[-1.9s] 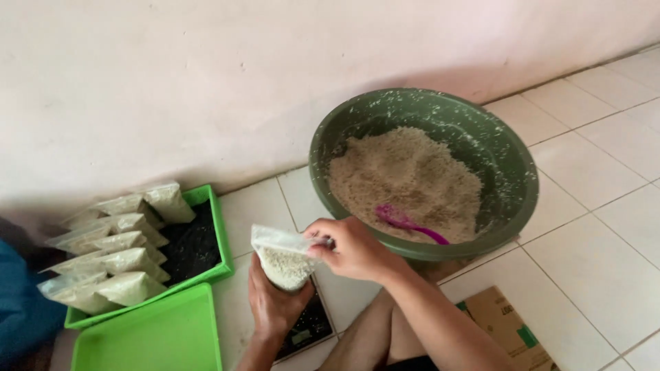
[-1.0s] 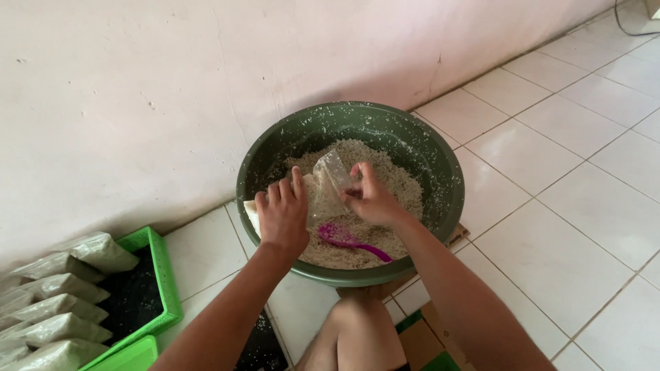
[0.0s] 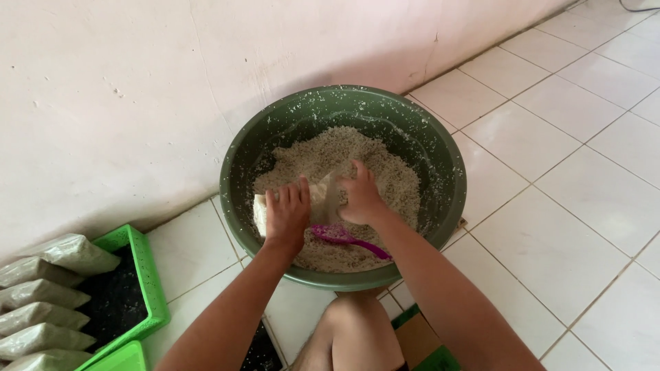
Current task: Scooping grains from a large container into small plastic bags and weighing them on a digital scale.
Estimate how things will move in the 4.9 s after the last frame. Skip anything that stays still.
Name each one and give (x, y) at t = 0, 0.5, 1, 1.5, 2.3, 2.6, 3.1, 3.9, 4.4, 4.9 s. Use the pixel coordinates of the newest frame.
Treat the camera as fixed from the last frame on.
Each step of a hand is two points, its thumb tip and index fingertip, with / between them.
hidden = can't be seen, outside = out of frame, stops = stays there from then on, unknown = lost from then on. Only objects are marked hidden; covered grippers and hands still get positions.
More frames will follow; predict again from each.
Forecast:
clear plastic bag full of grains: (309, 203) (312, 204) (313, 201) (309, 196) (301, 194) (301, 202) (302, 209) (311, 220) (311, 218) (301, 201)
left hand: (292, 207)/(300, 177) (295, 215)/(300, 181) (291, 219)/(298, 180) (289, 219)/(289, 178) (281, 184)/(309, 189) (286, 197)/(310, 200) (287, 206)/(311, 207) (299, 213)/(323, 218) (299, 210)/(323, 217) (292, 198)/(312, 199)
right hand: (341, 209)/(338, 180) (343, 199)/(342, 168) (345, 201)/(351, 202) (346, 227)/(348, 193) (342, 190)/(349, 194) (342, 205)/(342, 201) (343, 203)/(347, 185) (345, 177)/(350, 177) (341, 206)/(342, 178) (340, 196)/(344, 189)

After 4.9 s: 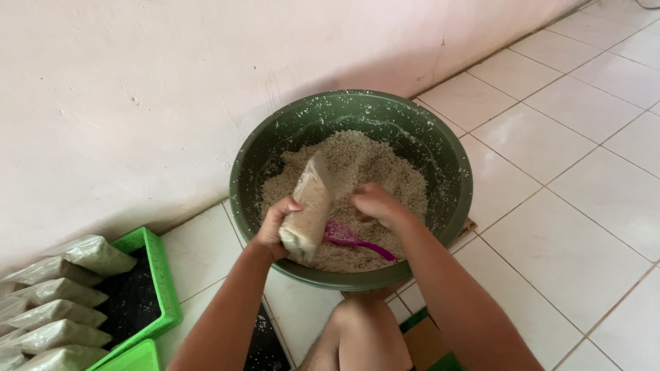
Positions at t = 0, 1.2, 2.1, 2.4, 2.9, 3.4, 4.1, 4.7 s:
clear plastic bag full of grains: (308, 207) (380, 171) (369, 178) (374, 174) (375, 171) (373, 170) (348, 183) (324, 180)
left hand: (300, 204)/(319, 205) (325, 174)/(307, 156) (330, 168)/(335, 172) (337, 179)/(335, 182) (360, 162)/(350, 150) (319, 145)/(318, 156) (358, 184)/(358, 188) (321, 179)/(340, 178)
right hand: (347, 202)/(351, 196) (396, 148)/(378, 160) (389, 157)/(372, 166) (394, 155)/(380, 164) (375, 154)/(370, 169) (398, 151)/(378, 164) (378, 140)/(357, 165) (358, 151)/(363, 129)

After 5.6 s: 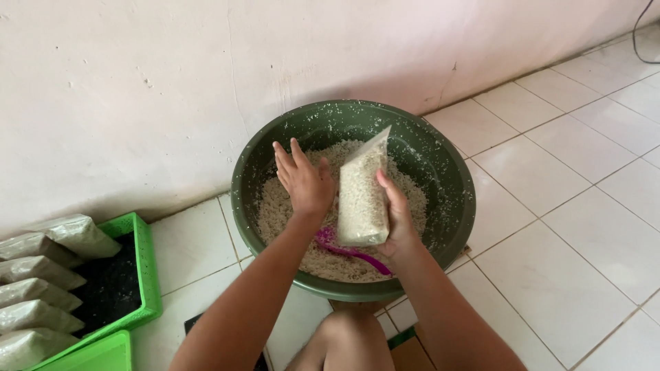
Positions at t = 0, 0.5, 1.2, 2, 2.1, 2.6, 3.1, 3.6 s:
clear plastic bag full of grains: (363, 194) (372, 189) (381, 179) (397, 194) (402, 191) (395, 205) (317, 271) outside
left hand: (320, 158)/(289, 138) (318, 174)/(298, 169) (393, 216)/(362, 174) (348, 174)/(329, 168) (336, 177)/(311, 175) (355, 188)/(321, 168) (288, 258)/(301, 210) outside
right hand: (380, 173)/(358, 176) (377, 174)/(362, 173) (395, 159)/(384, 168) (398, 178)/(407, 177) (415, 173)/(422, 177) (402, 191)/(408, 200) (318, 286)/(317, 245) outside

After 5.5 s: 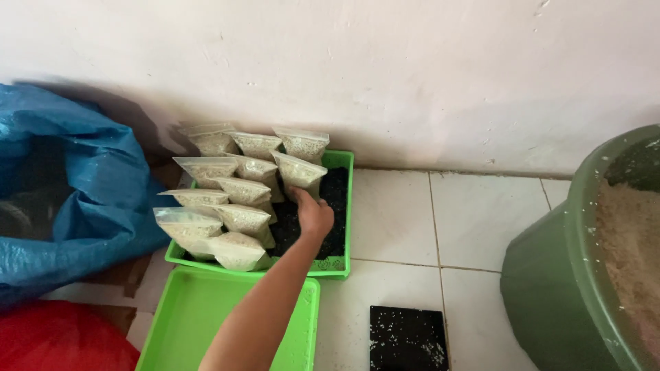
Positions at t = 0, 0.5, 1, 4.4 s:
clear plastic bag full of grains: (300, 175) (290, 174) (292, 202) (292, 202)
left hand: (311, 185)/(294, 183) (307, 184)/(275, 188) (361, 213)/(391, 225) outside

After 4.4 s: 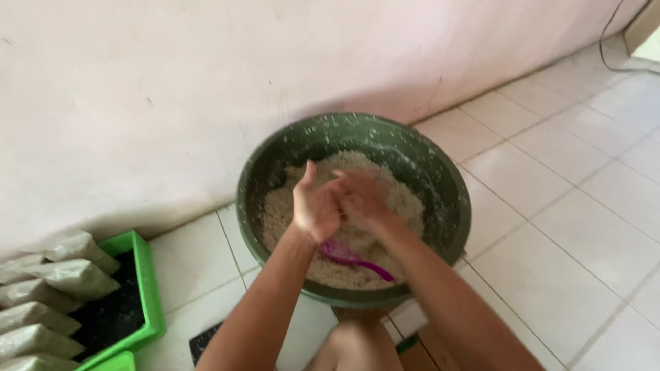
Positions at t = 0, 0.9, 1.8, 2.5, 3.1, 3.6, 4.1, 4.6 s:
clear plastic zip bag: hidden outside outside outside outside outside outside (179, 329)
left hand: (302, 165)/(338, 162) outside outside outside outside outside outside (229, 347)/(153, 286)
right hand: (333, 188)/(330, 189) (240, 361)/(232, 345) outside/(240, 364) outside/(224, 360) outside/(194, 363) outside/(198, 358) outside/(214, 342) (359, 241)/(359, 233)

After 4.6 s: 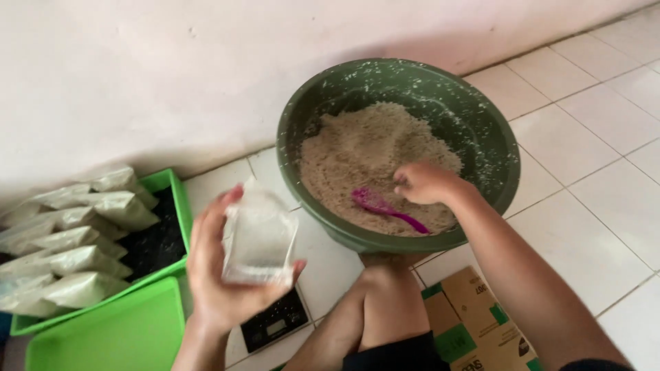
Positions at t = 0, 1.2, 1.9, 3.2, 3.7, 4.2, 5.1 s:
clear plastic zip bag: (258, 239) (355, 166) (350, 166) (351, 165) (356, 166) (356, 165) (362, 164)
purple plastic scoop: (386, 208) (394, 201) (412, 193) (370, 145) (415, 169) (407, 192) (417, 128)
left hand: (297, 263)/(235, 198) (375, 194)/(344, 142) (374, 191)/(335, 142) (373, 193)/(322, 134) (374, 197)/(336, 143) stops
right hand: (404, 190)/(403, 183) (408, 198)/(411, 196) (431, 189)/(434, 195) (386, 151)/(394, 156) (445, 168)/(443, 170) (415, 193)/(427, 198) (452, 137)/(440, 136)

